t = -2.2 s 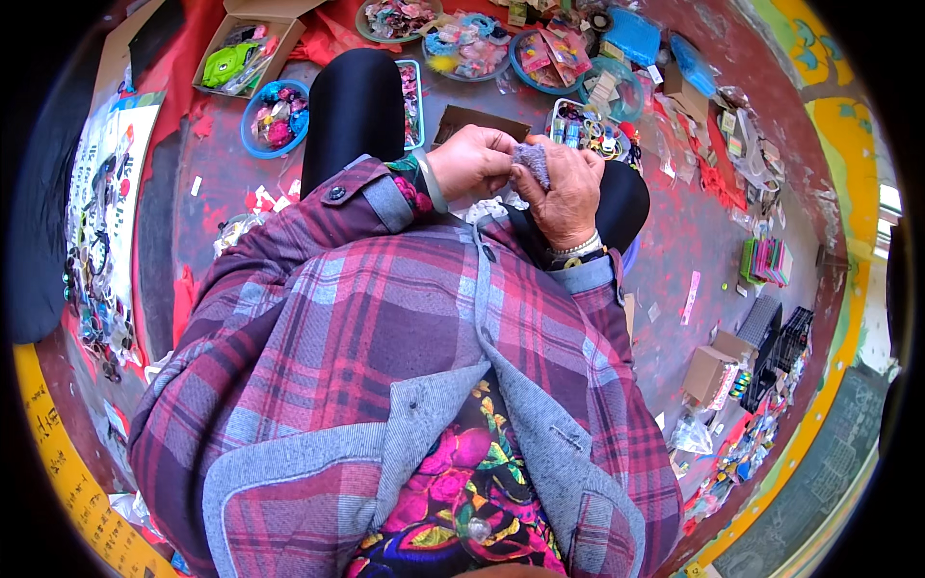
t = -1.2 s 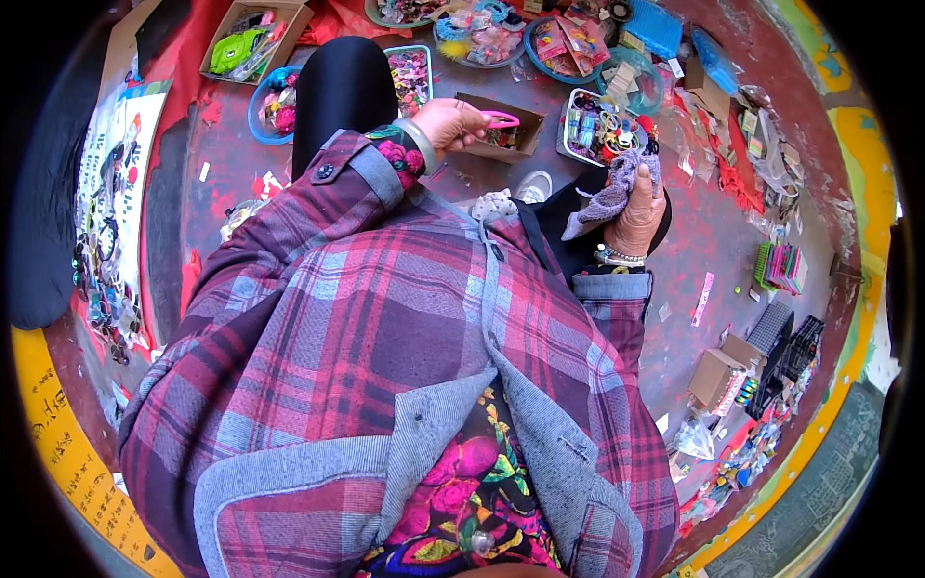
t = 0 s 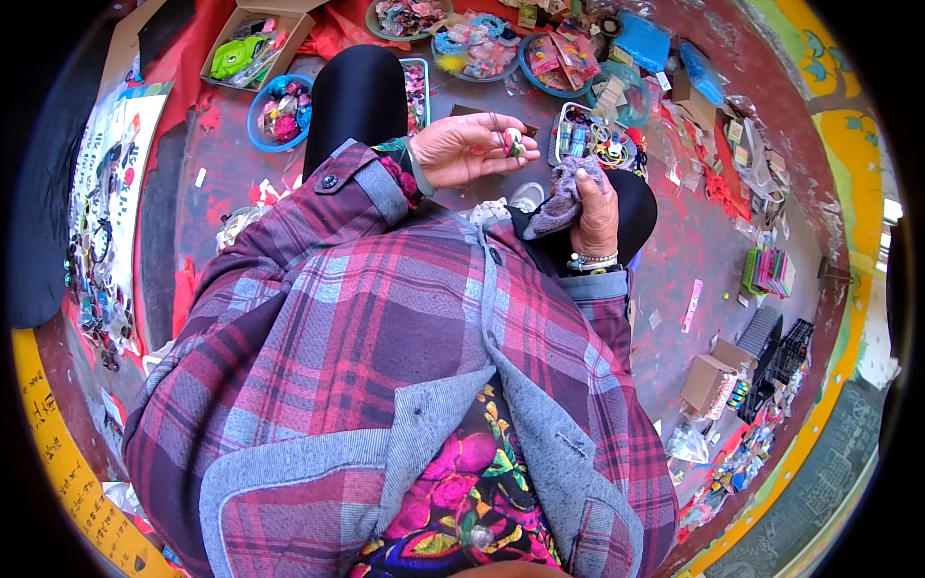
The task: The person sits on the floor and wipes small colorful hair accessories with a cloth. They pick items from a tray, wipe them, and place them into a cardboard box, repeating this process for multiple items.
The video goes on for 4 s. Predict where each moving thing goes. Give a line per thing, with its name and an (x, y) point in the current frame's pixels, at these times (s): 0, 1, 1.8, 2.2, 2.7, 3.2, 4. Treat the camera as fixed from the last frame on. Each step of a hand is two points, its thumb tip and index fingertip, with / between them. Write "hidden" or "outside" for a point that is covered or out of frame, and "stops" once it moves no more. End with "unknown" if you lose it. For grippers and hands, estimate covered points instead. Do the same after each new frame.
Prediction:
purple-gray cloth: (564, 194) (534, 191) (561, 212) (557, 213) (547, 191) (546, 197) (546, 182)
green clip with two pink flowers: (513, 142) (505, 163) (541, 180) (531, 192) (531, 160) (531, 164) (530, 151)
left hand: (499, 141)/(523, 127) (504, 143)/(530, 145) (506, 136)/(518, 139) (522, 174)/(522, 178) (517, 150)/(519, 155) stops
right hand: (582, 173)/(569, 162) (516, 178)/(518, 157) (561, 184)/(562, 174) (549, 188)/(545, 175) (535, 171)/(541, 159) (542, 165)/(542, 155) (537, 161)/(543, 163)

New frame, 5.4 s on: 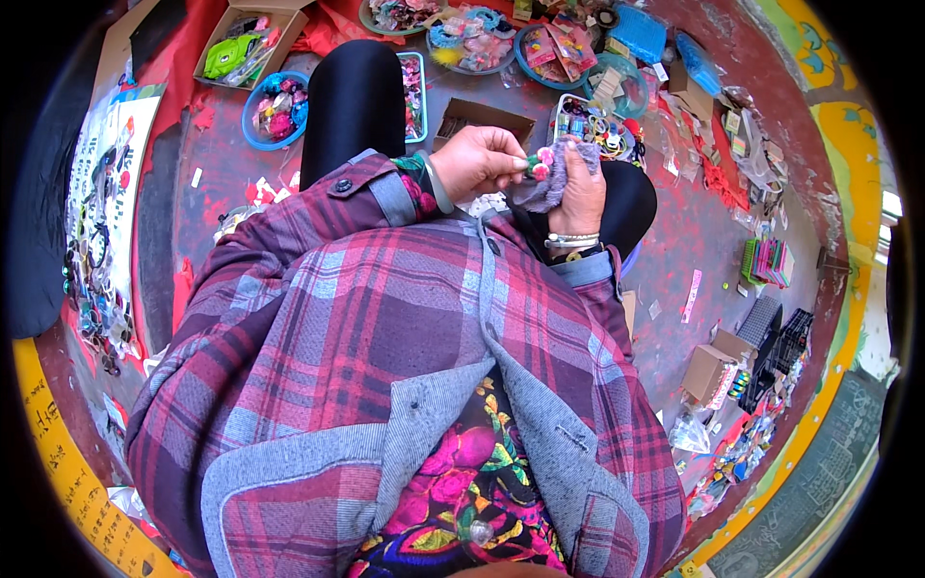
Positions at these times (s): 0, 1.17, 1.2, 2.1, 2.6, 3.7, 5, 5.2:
green clip with two pink flowers: (539, 165) (502, 124) (496, 131) hidden hidden hidden hidden hidden
green clip with one pink flower: hidden hidden hidden (511, 156) (513, 160) (511, 135) hidden hidden
left hand: (523, 160)/(522, 161) (494, 119)/(496, 123) (494, 120)/(497, 125) (509, 148)/(512, 149) (509, 156)/(511, 168) (499, 133)/(498, 134) (525, 145)/(538, 147) (528, 158)/(530, 156)
right hand: (571, 144)/(566, 138) (590, 156)/(590, 146) (590, 157)/(591, 146) (566, 158)/(570, 137) (524, 170)/(535, 144) (582, 157)/(585, 150) (553, 153)/(567, 145) (543, 156)/(555, 147)

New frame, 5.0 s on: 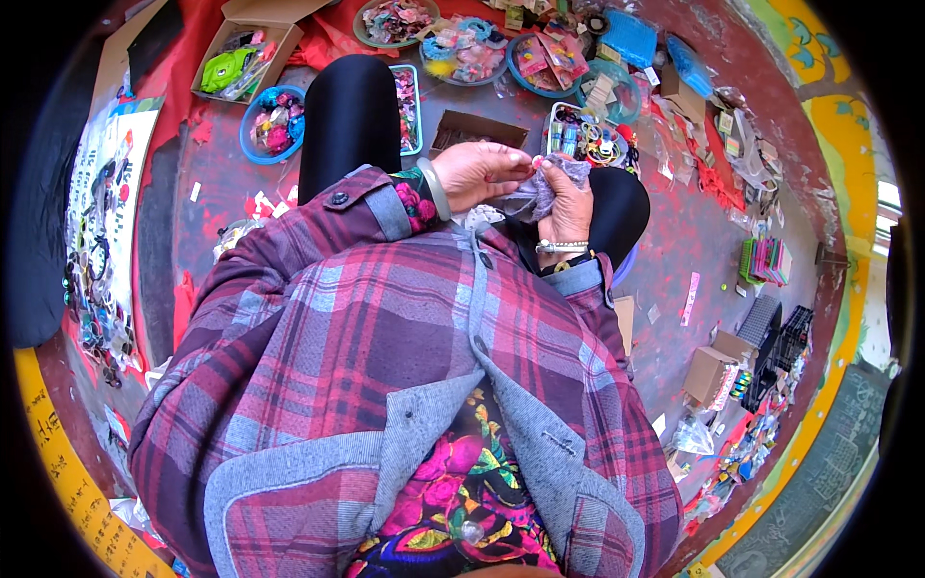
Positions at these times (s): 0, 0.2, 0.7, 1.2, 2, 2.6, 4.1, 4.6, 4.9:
purple-gray cloth: (538, 189) (532, 187) (545, 171) (546, 184) (552, 187) (542, 157) (531, 163) (532, 155) (554, 161)
small pink flower clip: (536, 163) (524, 167) (519, 154) (517, 162) hidden hidden hidden hidden hidden
dark beaded hair clip: hidden hidden hidden hidden hidden hidden hidden (449, 52) (512, 105)
left hand: (516, 155)/(530, 157) (520, 168)/(522, 165) (515, 158)/(516, 159) (506, 165)/(513, 162) (413, 112)/(417, 118) (390, 133)/(383, 127) (382, 120)/(379, 113) (439, 60)/(443, 51) (491, 109)/(498, 107)
right hand: (545, 162)/(558, 153) (535, 165)/(546, 156) (551, 160)/(555, 142) (564, 157)/(561, 153) (577, 159)/(573, 153) (549, 129)/(543, 126) (534, 139)/(528, 138) (555, 115)/(541, 122) (564, 137)/(559, 117)

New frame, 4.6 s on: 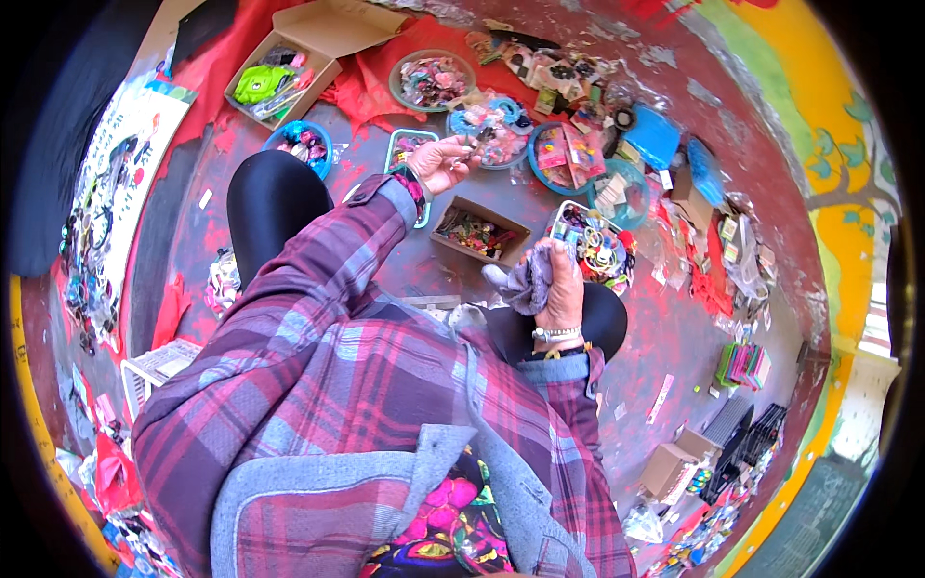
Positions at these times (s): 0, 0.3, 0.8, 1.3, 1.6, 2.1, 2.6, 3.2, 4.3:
purple-gray cloth: (528, 279) (547, 287) (537, 320) (531, 299) (533, 300) (527, 300) (531, 300) (525, 296) (520, 288)
dark beaded hair clip: (474, 143) (519, 230) (533, 295) (532, 264) (473, 193) hidden hidden hidden hidden
small green hair clip: hidden hidden hidden hidden hidden hidden (494, 255) (506, 275) hidden
left hand: (463, 150)/(469, 141) (498, 231)/(506, 228) (494, 257)/(497, 267) (507, 260)/(508, 264) (461, 197)/(464, 200) (457, 111)/(473, 119) (487, 248)/(500, 239) (495, 266)/(509, 264) (504, 282)/(504, 287)
right hand: (559, 245)/(544, 245) (562, 267)/(562, 243) (560, 301)/(564, 287) (549, 284)/(564, 255) (552, 275)/(556, 253) (546, 274)/(543, 259) (544, 279)/(546, 268) (524, 277)/(526, 272) (522, 274)/(529, 258)

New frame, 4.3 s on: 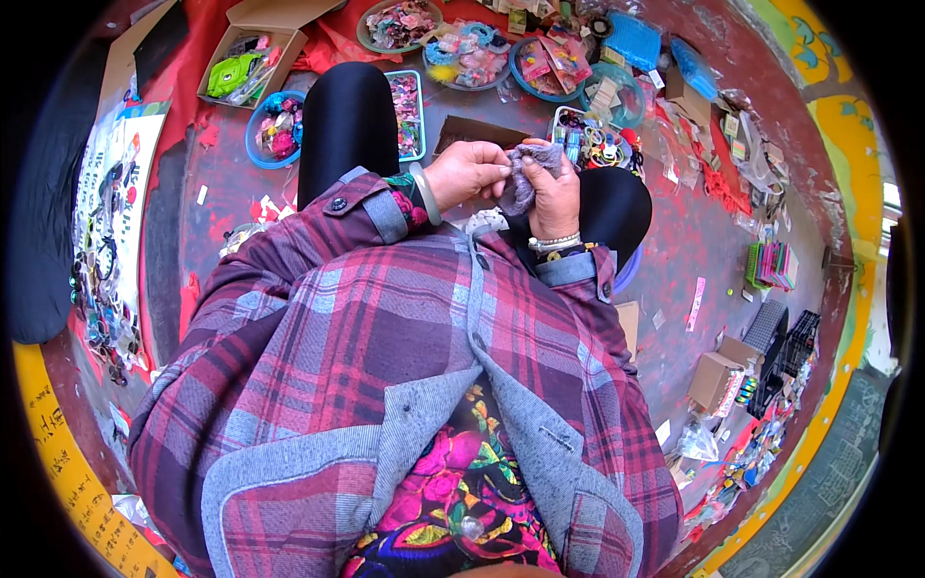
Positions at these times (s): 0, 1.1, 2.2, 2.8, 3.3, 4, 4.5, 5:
purple-gray cloth: (526, 173) (552, 175) (532, 168) (545, 178) (549, 178) (550, 173) (524, 170) (550, 180)
cream clip with pink flower: hidden (487, 141) (510, 160) (511, 148) hidden hidden hidden hidden
left hand: (508, 169)/(509, 175) (480, 137)/(498, 127) (507, 158)/(516, 159) (498, 146)/(511, 144) (479, 130)/(484, 131) (496, 149)/(508, 150) (508, 170)/(512, 172) (491, 153)/(497, 154)
right hand: (525, 159)/(529, 143) (574, 158)/(577, 144) (524, 157)/(529, 143) (562, 153)/(569, 145) (569, 154)/(575, 146) (563, 153)/(567, 143) (517, 160)/(521, 149) (570, 152)/(572, 148)

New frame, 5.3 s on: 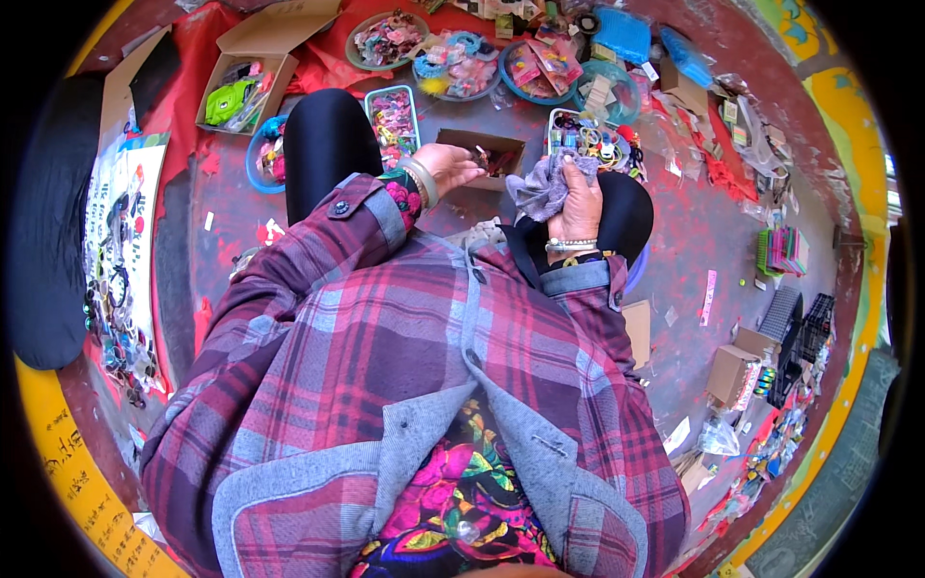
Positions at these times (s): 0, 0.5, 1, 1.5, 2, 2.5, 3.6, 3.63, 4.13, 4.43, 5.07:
purple-gray cloth: (543, 186) (524, 193) (492, 187) (500, 188) (513, 186) (508, 188) (507, 189) (506, 189) (496, 194) (493, 197) (513, 190)
blue card with hair clips: hidden hidden hidden hidden hidden (410, 182) (406, 155) (398, 149) (379, 135) (357, 108) (405, 73)
left hand: (465, 151)/(469, 152) (355, 97)/(365, 95) (386, 162)/(382, 159) (396, 170)/(394, 152) (403, 177)/(399, 149) (395, 168)/(390, 151) (404, 163)/(400, 148) (403, 160)/(399, 148) (374, 129)/(381, 123) (366, 109)/(374, 103) (418, 86)/(431, 80)
right hand: (567, 158)/(569, 151) (550, 160)/(541, 154) (502, 160)/(493, 157) (507, 167)/(501, 167) (510, 170)/(504, 170) (506, 169)/(500, 171) (504, 170)/(498, 170) (504, 170)/(498, 170) (497, 171)/(492, 170) (495, 172)/(488, 169) (527, 153)/(520, 156)

